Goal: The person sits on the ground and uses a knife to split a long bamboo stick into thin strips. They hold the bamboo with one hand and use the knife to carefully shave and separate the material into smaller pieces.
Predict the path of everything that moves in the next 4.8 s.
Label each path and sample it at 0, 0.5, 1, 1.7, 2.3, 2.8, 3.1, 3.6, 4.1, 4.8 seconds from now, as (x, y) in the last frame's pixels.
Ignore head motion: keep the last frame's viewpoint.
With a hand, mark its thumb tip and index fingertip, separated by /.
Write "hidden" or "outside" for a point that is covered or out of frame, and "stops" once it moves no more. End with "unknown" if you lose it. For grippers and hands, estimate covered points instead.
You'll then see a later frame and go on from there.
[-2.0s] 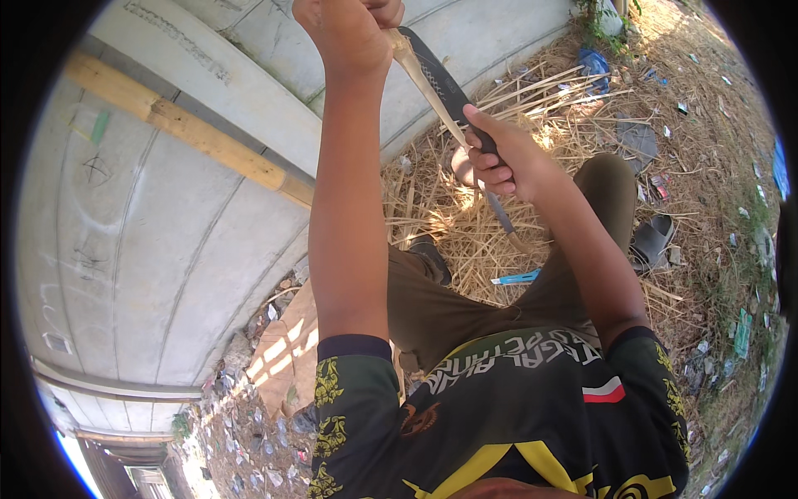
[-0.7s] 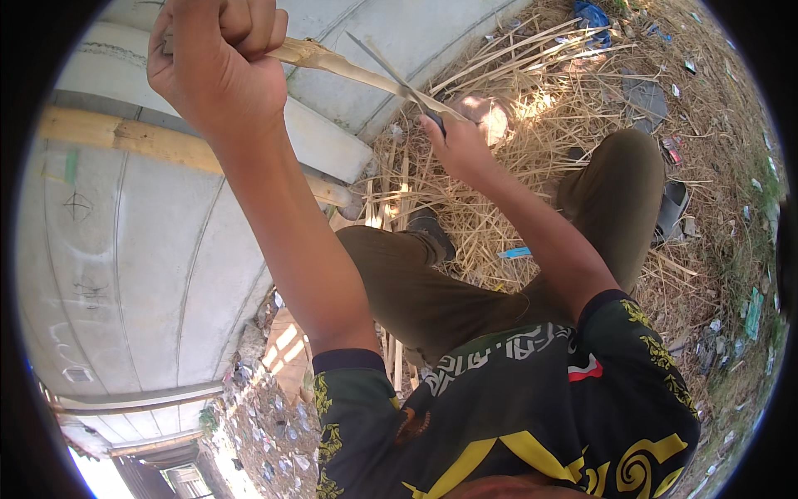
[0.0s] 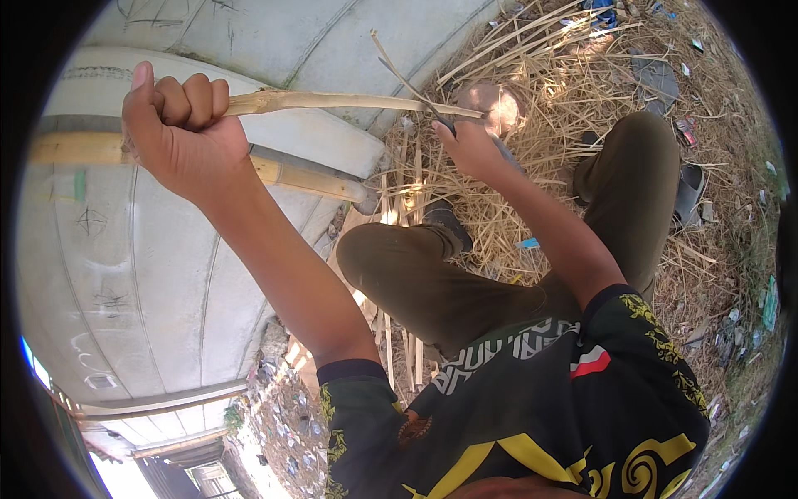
long bamboo strip: (312, 100) (347, 37) outside (370, 27) (357, 25) (349, 60) (341, 71) (326, 71) (311, 91) (252, 200)
black-handled knife: (424, 100) (429, 83) (435, 45) (399, 48) (401, 56) (453, 89) (438, 95) (381, 77) (474, 121) (476, 133)
right hand: (439, 132)/(458, 142) (435, 108)/(449, 138) (446, 74)/(465, 111) (418, 96)/(437, 140) (421, 99)/(443, 132) (457, 110)/(466, 135) (451, 128)/(463, 139) (403, 115)/(418, 126) (476, 137)/(479, 152) (479, 154)/(486, 152)

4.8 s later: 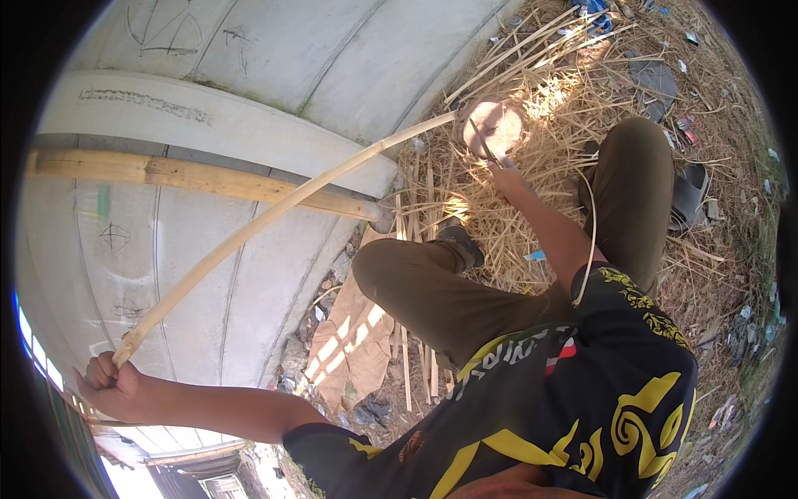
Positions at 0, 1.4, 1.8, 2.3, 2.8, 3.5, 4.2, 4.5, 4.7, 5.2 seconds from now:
long bamboo strip: (274, 212) (403, 188) (455, 78) (351, 146) (317, 134) (371, 57) (409, 46) (408, 62) (390, 42) hidden
black-handled knife: (486, 147) (516, 198) stops
wooden-handled machete: (524, 186) (524, 186) (524, 186) (524, 186) (529, 188) (526, 189) (492, 122) (518, 68) (503, 144) (497, 85)
left hand: (86, 363)/(84, 365) (261, 327)/(275, 333) (311, 215)/(300, 215) (141, 91)/(227, 103) (147, 164)/(222, 127) outside/(277, 12) outside outside outside unknown
right hand: (490, 167)/(497, 165) (437, 145)/(395, 133) (406, 101)/(424, 124) (387, 180)/(408, 162) (544, 217)/(551, 210) (532, 209)/(543, 216) (494, 148)/(505, 159) (492, 106)/(493, 120) (506, 164)/(516, 173) (495, 129)/(498, 137)

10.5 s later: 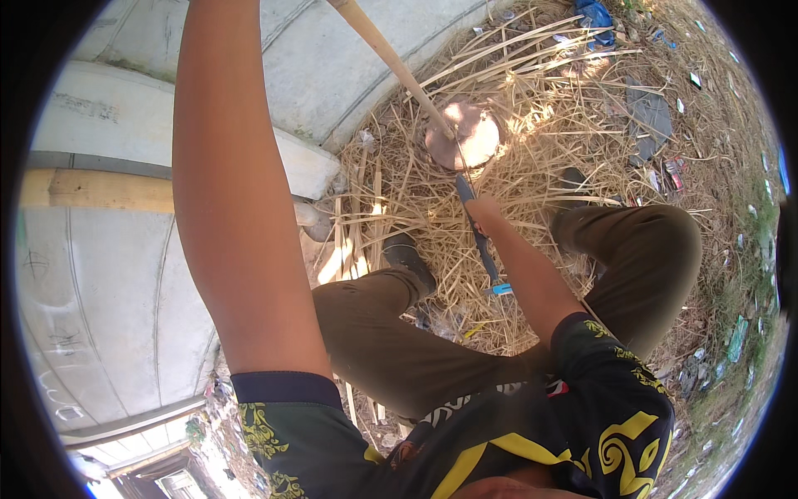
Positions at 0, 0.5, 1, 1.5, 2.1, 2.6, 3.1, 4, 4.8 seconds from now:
long bamboo strip: hidden hidden hidden (151, 185) (117, 241) (271, 342) (340, 369) (366, 348) (367, 360)
wooden-handled machete: (466, 172) (532, 70) (468, 162) (461, 136) (481, 169) (509, 261) stops
right hand: (473, 202)/(474, 211) (473, 96)/(473, 118) (477, 193)/(481, 199) (453, 176)/(462, 184) (455, 159)/(465, 167) (439, 215)/(451, 187) (431, 109)/(413, 132) (468, 100)/(430, 144) (447, 101)/(400, 148)

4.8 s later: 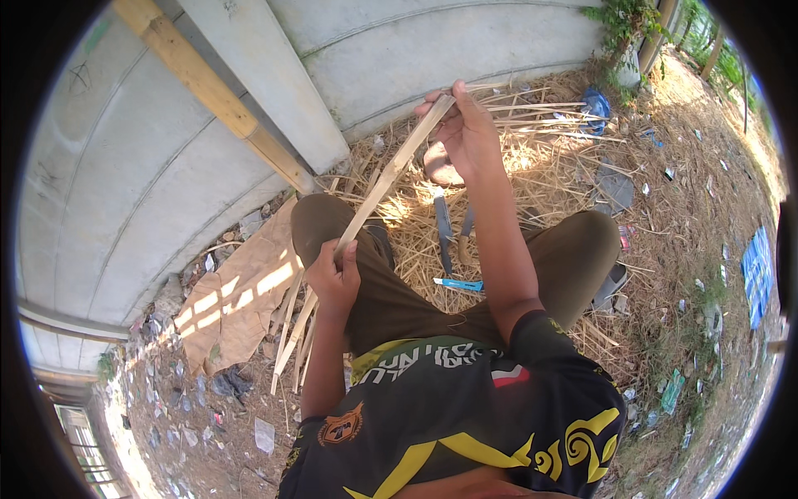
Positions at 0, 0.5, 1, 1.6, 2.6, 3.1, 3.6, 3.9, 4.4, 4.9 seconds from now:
long bamboo strip: (349, 235) (342, 232) (319, 221) (334, 231) (340, 231) (336, 232) (328, 228) (328, 219) (339, 200) (388, 156)
blue utility knife: (460, 284) (460, 284) (460, 284) (460, 284) (460, 284) (460, 284) (460, 284) (460, 284) (441, 255) (429, 184)
left hand: (354, 243)/(346, 245) (348, 239)/(343, 239) (325, 233)/(321, 237) (339, 237)/(329, 234) (342, 240)/(332, 236) (341, 238)/(332, 235) (336, 234)/(328, 235) (333, 237)/(326, 238) (348, 198)/(339, 202) (378, 184)/(358, 182)
right hand: (462, 84)/(434, 97) (452, 91)/(445, 118) (440, 131)/(440, 149) (412, 114)/(420, 105) (437, 100)/(450, 76) (412, 115)/(415, 107) (453, 180)/(450, 162) (463, 282)/(463, 272) (455, 259)/(458, 258) (431, 192)/(439, 190)

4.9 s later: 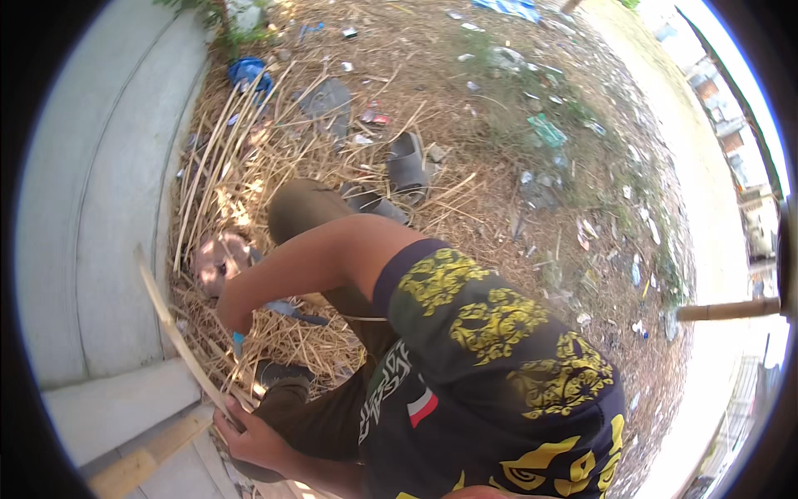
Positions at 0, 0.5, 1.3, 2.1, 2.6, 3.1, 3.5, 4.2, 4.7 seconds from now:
long bamboo strip: (199, 372) (208, 374) (226, 391) (252, 402) (240, 364) (261, 361) (229, 373) (239, 384) (235, 351)
blue utility knife: (238, 339) (163, 394) (163, 401) (184, 449) (160, 313) (187, 207) (193, 402) (228, 405) (152, 267)
left hand: (226, 399)/(220, 409) (210, 365)/(208, 368) outside unknown
right hand: (246, 316)/(247, 304) (167, 325)/(177, 338) (166, 322)/(179, 336) (171, 317)/(184, 335) (146, 239)/(149, 256) (171, 149)/(164, 160) (206, 328)/(205, 311) (234, 331)/(235, 323) (182, 220)/(189, 220)

